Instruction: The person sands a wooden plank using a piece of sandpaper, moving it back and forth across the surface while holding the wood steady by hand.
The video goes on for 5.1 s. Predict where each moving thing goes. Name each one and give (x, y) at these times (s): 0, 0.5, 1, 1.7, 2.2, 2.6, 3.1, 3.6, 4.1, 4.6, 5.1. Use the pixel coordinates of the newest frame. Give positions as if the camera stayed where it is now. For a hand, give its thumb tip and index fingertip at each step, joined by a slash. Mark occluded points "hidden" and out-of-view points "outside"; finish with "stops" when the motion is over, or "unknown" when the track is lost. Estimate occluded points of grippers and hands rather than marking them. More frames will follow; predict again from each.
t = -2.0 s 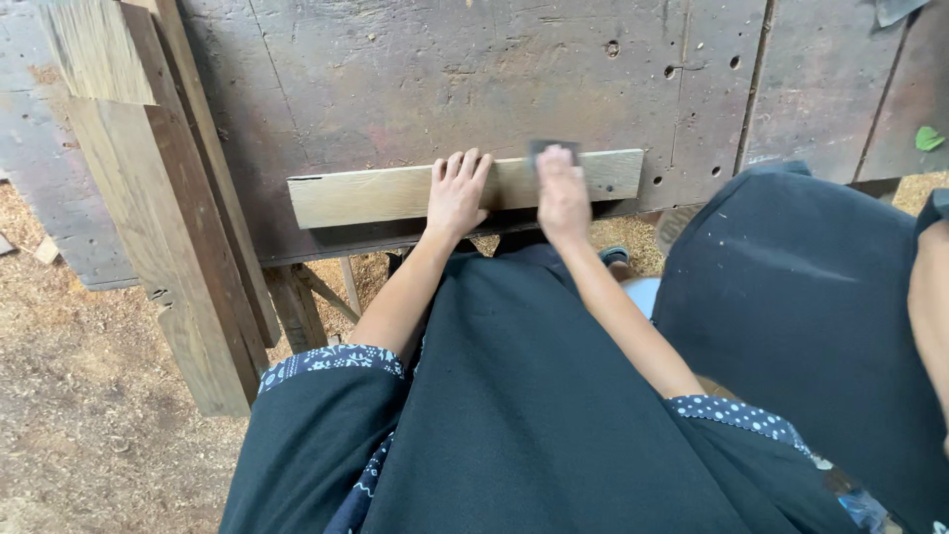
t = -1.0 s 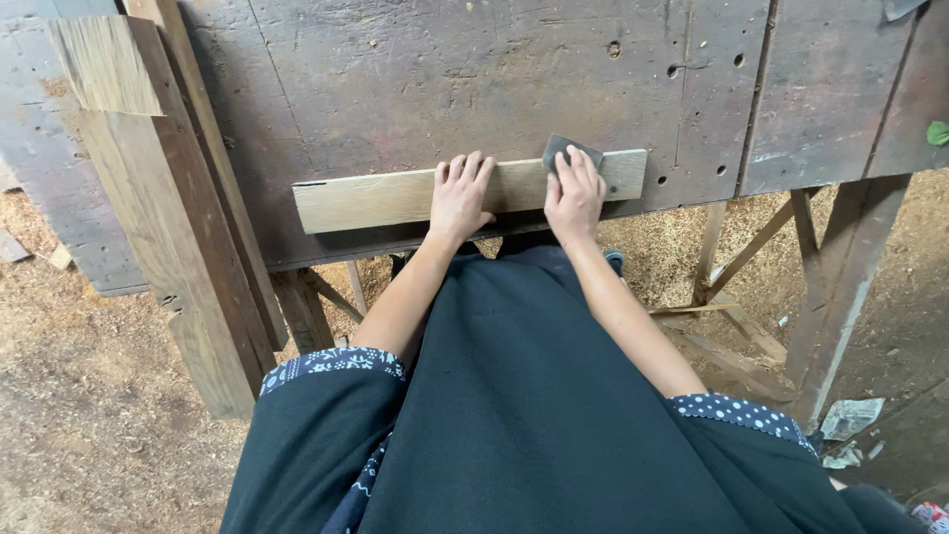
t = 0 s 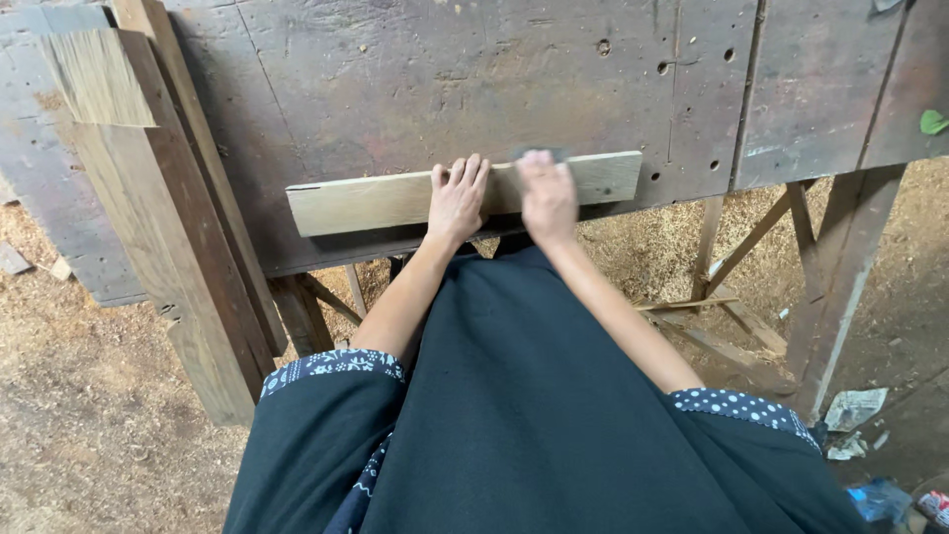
dark sandpaper piece: (538, 159) (521, 178) (562, 165) (523, 200) (589, 180) (572, 176) (535, 171) (576, 159) (544, 169) (528, 182) (583, 162)
right hand: (533, 181)/(521, 157) (523, 210)/(510, 180) (555, 186)/(546, 163) (531, 228)/(514, 201) (572, 200)/(572, 180) (551, 193)/(555, 171) (526, 190)/(528, 184) (560, 176)/(560, 166) (532, 188)/(525, 176) (527, 195)/(518, 185) (567, 175)/(565, 159)

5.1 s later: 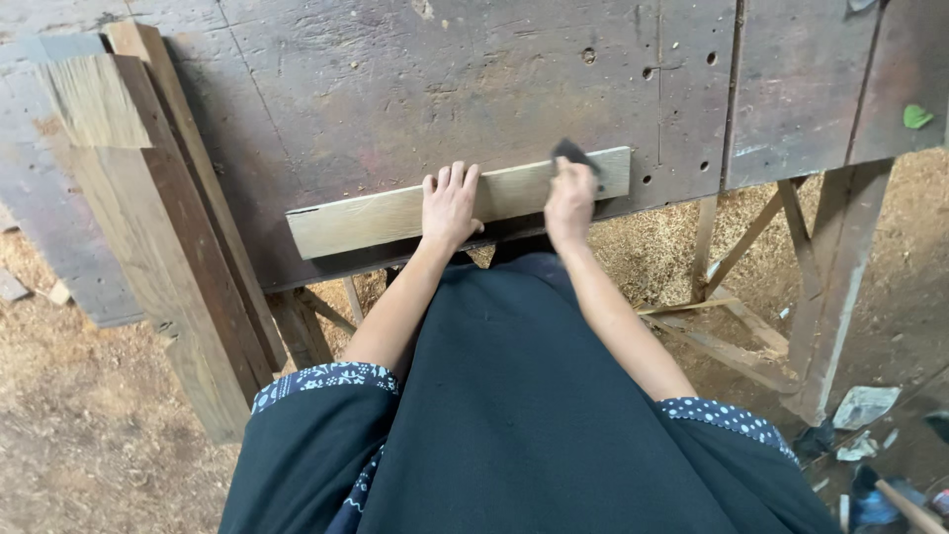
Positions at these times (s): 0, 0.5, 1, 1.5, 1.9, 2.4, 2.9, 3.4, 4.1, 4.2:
dark sandpaper piece: (574, 159) (580, 151) (522, 163) (533, 157) (569, 144) (542, 154) (515, 167) (545, 160) (511, 181) (573, 166)
right hand: (558, 173)/(556, 157) (563, 182)/(556, 156) (518, 196)/(511, 170) (539, 184)/(524, 164) (551, 168)/(554, 148) (529, 176)/(519, 157) (521, 185)/(507, 169) (551, 170)/(538, 160) (517, 205)/(497, 185) (555, 184)/(546, 163)

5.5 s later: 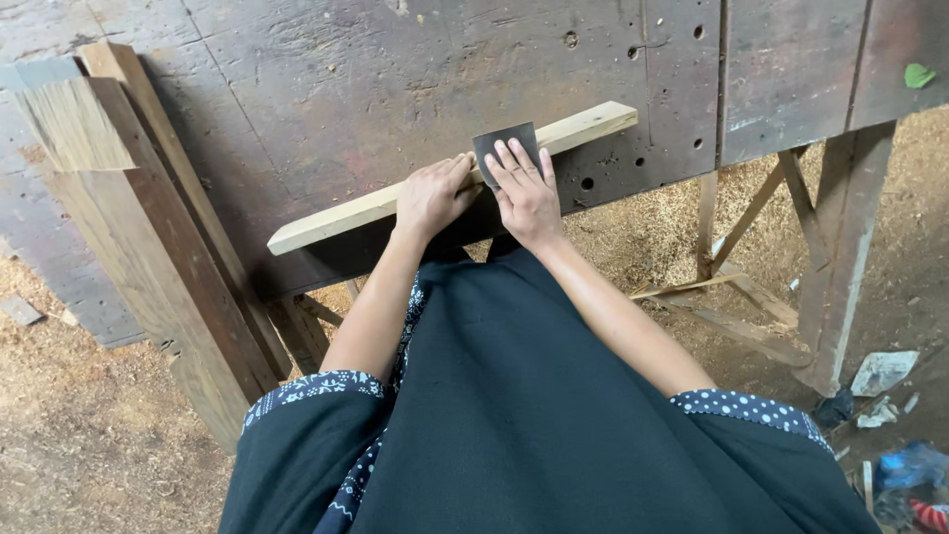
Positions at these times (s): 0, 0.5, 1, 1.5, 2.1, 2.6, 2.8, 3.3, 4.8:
dark sandpaper piece: (506, 153) (520, 142) (563, 142) (510, 160) (525, 156) (528, 163) (527, 160) (534, 147) (601, 125)
left hand: (473, 191)/(472, 158) (465, 183)/(469, 155) (455, 194)/(466, 156) (456, 190)/(466, 159) (458, 186)/(472, 156) (468, 179)/(474, 152) (470, 180)/(477, 157) (464, 172)/(481, 144) (473, 170)/(489, 142)
right hand: (499, 187)/(489, 158) (521, 173)/(505, 150) (544, 167)/(543, 142) (506, 193)/(494, 166) (504, 185)/(499, 162) (519, 192)/(509, 162) (516, 193)/(507, 161) (523, 183)/(513, 150) (578, 148)/(575, 121)

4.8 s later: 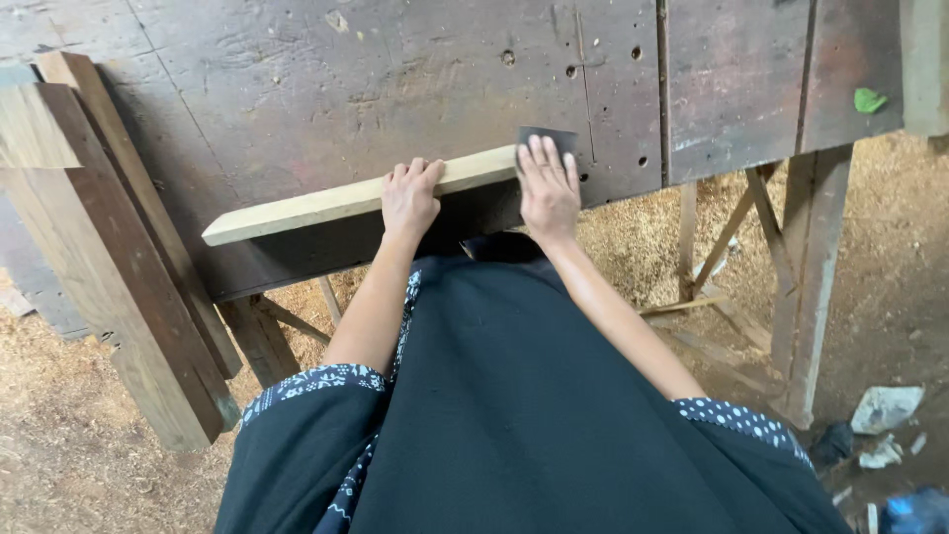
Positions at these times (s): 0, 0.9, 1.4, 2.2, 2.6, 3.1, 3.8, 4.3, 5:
light wooden plank: (393, 190) (390, 185) (385, 182) (391, 190) (384, 201) (378, 206) (389, 197) stops
dark sandpaper piece: (546, 148) (542, 151) (476, 158) (492, 164) (474, 177) (488, 179) (492, 165) (461, 173) (495, 162)
left hand: (427, 190)/(442, 165) (427, 187)/(442, 166) (428, 186)/(437, 168) (416, 207)/(409, 161) (443, 228)/(410, 163) (430, 230)/(411, 168) (422, 223)/(413, 166) (425, 224)/(415, 165) (401, 230)/(379, 173)
right hand: (525, 170)/(522, 145) (518, 175)/(519, 147) (470, 192)/(463, 164) (474, 184)/(474, 166) (463, 202)/(461, 196) (473, 207)/(472, 186) (484, 190)/(476, 161) (454, 202)/(446, 174) (471, 196)/(468, 170)

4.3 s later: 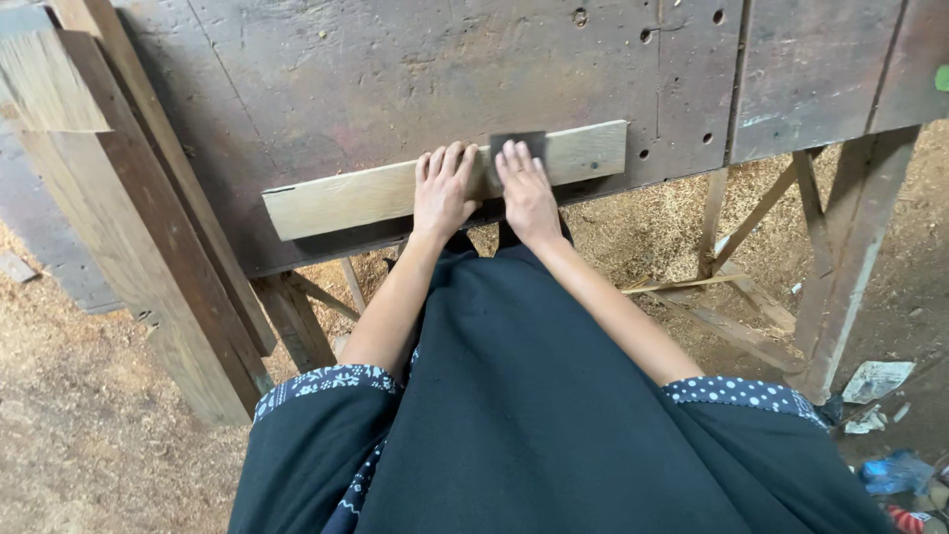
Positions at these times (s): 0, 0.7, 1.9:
dark sandpaper piece: (517, 153) (553, 142) (516, 156)
left hand: (476, 205)/(472, 144) (451, 211)/(432, 151) (450, 210)/(432, 150)
right hand: (509, 183)/(502, 153) (527, 177)/(525, 150) (503, 165)/(502, 154)

